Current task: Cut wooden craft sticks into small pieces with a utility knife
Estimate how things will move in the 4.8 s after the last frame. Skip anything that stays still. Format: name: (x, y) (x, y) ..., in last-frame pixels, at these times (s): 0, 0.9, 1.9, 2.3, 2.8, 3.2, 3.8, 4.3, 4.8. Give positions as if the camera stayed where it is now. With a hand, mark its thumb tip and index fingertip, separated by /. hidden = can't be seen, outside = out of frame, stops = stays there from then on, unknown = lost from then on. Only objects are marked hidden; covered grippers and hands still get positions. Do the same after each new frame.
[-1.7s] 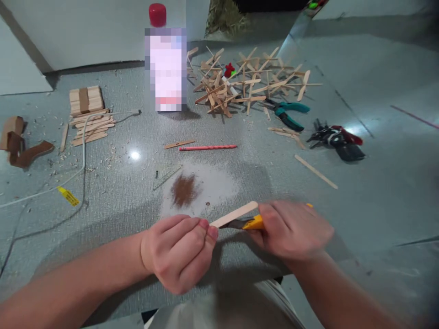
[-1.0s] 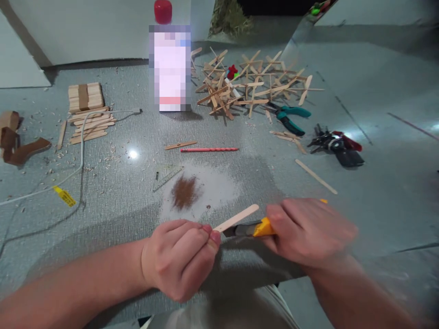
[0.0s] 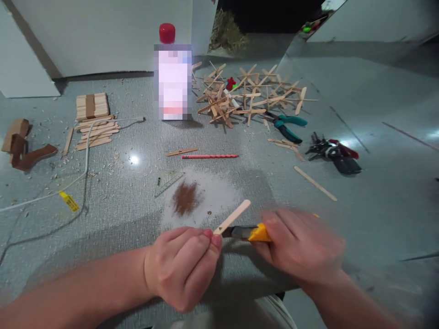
yellow utility knife: (259, 234) (271, 240) (248, 228) (244, 231) (235, 230) (232, 232) (222, 234) (281, 230) (275, 229)
wooden craft stick: (224, 227) (237, 246) (206, 203) (213, 205) (210, 205) (206, 199) (197, 192) (185, 176) (196, 198)
left hand: (216, 252)/(220, 249) (221, 258)/(221, 275) (201, 209)/(203, 207) (208, 209)/(211, 194) (213, 201)/(206, 215) (210, 194)/(202, 211) (199, 192)/(194, 207) (190, 175)/(188, 188) (200, 196)/(193, 187)
right hand: (254, 226)/(262, 228) (259, 232)/(267, 230) (247, 233)/(252, 218) (256, 229)/(247, 214) (248, 229)/(235, 214) (253, 236)/(234, 214) (237, 237)/(227, 219) (280, 247)/(282, 228) (269, 240)/(266, 223)

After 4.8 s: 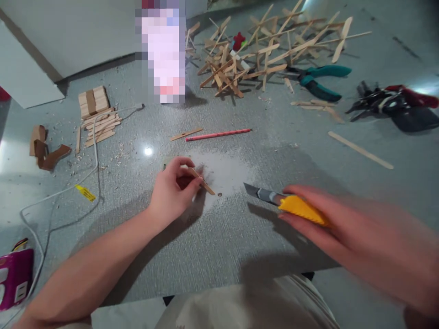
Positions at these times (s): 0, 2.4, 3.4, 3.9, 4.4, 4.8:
yellow utility knife: (294, 206) hidden (240, 191) (241, 191) (244, 187) (244, 187)
wooden craft stick: (201, 181) (209, 184) (208, 175) stops
left hand: (204, 179)/(197, 169) (203, 179)/(204, 185) (201, 178)/(201, 182) (201, 178)/(203, 180) stops

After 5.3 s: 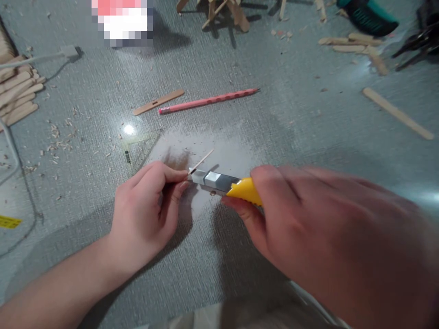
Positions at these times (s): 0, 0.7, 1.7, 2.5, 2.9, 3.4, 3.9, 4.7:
yellow utility knife: (244, 190) (242, 191) (256, 192) (251, 194) (252, 195) (254, 193) (250, 192) (244, 184)
wooden craft stick: (193, 170) (191, 170) (205, 218) (207, 221) (210, 223) (208, 219) (205, 218) (191, 192)
left hand: (181, 182)/(185, 187) (183, 186)/(184, 189) (182, 232)/(185, 237) (185, 229)/(190, 238) (185, 229)/(191, 239) (183, 222)/(185, 237) (181, 223)/(185, 239) (173, 203)/(174, 212)
right hand: (237, 195)/(259, 205) (233, 198)/(257, 209) (236, 193)/(241, 190) (239, 188)/(236, 195) (236, 189)/(238, 199) (241, 188)/(242, 198) (233, 189)/(236, 199) (224, 188)/(238, 190)

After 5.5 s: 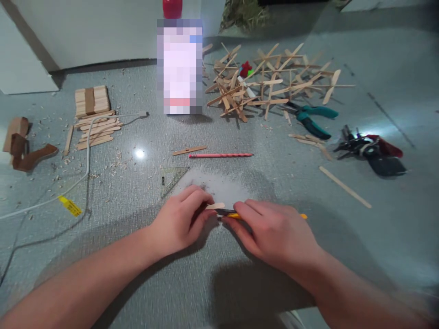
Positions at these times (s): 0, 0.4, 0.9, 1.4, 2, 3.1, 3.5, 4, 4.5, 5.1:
yellow utility knife: (236, 215) (235, 217) (266, 211) (281, 215) (257, 211) (234, 211) (233, 214) (234, 217) (239, 212) (244, 216)
wooden craft stick: (209, 207) (202, 201) (201, 191) (207, 198) (209, 199) (208, 196) (207, 195) (206, 193) (205, 189) (220, 212)
left hand: (211, 209)/(212, 209) (194, 196)/(196, 196) (198, 190)/(199, 177) (201, 190)/(202, 193) (199, 194)/(203, 197) (198, 190)/(203, 197) (198, 189)/(202, 196) (197, 190)/(202, 198) (198, 193)/(202, 193) (207, 223)/(209, 226)
right hand: (227, 217)/(241, 223) (229, 219)/(243, 225) (249, 214)/(259, 211) (262, 217)/(265, 218) (258, 218)/(246, 215) (257, 229)/(232, 211) (262, 234)/(232, 214) (262, 240)/(229, 212) (243, 219)/(242, 202) (229, 217)/(243, 215)

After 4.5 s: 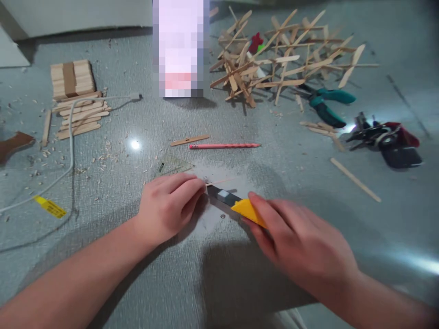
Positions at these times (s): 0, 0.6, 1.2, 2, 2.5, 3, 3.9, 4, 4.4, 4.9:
yellow utility knife: (245, 209) (251, 214) (254, 219) (254, 220) (253, 219) (251, 220) (243, 212) (239, 214) (232, 219) (282, 211)
wooden craft stick: (206, 185) (227, 214) (231, 219) (230, 220) (228, 218) (227, 217) (213, 203) (210, 205) (206, 200) (177, 169)
left hand: (199, 190)/(203, 189) (212, 227)/(214, 231) (214, 227)/(205, 243) (213, 227)/(206, 243) (214, 227)/(207, 244) (214, 226)/(208, 240) (228, 225)/(214, 195) (225, 218)/(215, 203) (210, 206)/(205, 214) (177, 176)/(181, 187)
right hand: (249, 217)/(248, 198) (235, 217)/(249, 213) (240, 218)/(251, 217) (239, 219)/(253, 221) (239, 222)/(251, 223) (236, 223)/(250, 224) (233, 214)/(248, 214) (230, 216)/(244, 215) (225, 224)/(240, 222) (260, 214)/(275, 216)

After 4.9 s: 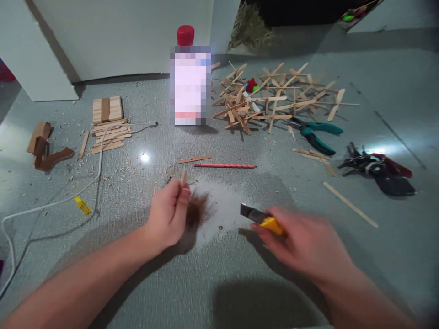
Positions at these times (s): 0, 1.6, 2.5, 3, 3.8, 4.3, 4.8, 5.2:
yellow utility knife: (271, 224) (268, 233) (271, 225) (272, 221) (267, 225) (255, 230) (252, 229) (246, 230)
wooden craft stick: (184, 182) (204, 198) (215, 207) stops
left hand: (183, 188)/(186, 197) (201, 188)/(195, 187) (211, 218)/(214, 218) (208, 212)/(212, 213) (211, 213)/(213, 211) (208, 209)/(211, 211) (208, 208)/(210, 213) (206, 214)/(210, 212)
right hand: (251, 225)/(267, 230) (249, 233)/(254, 237) unknown

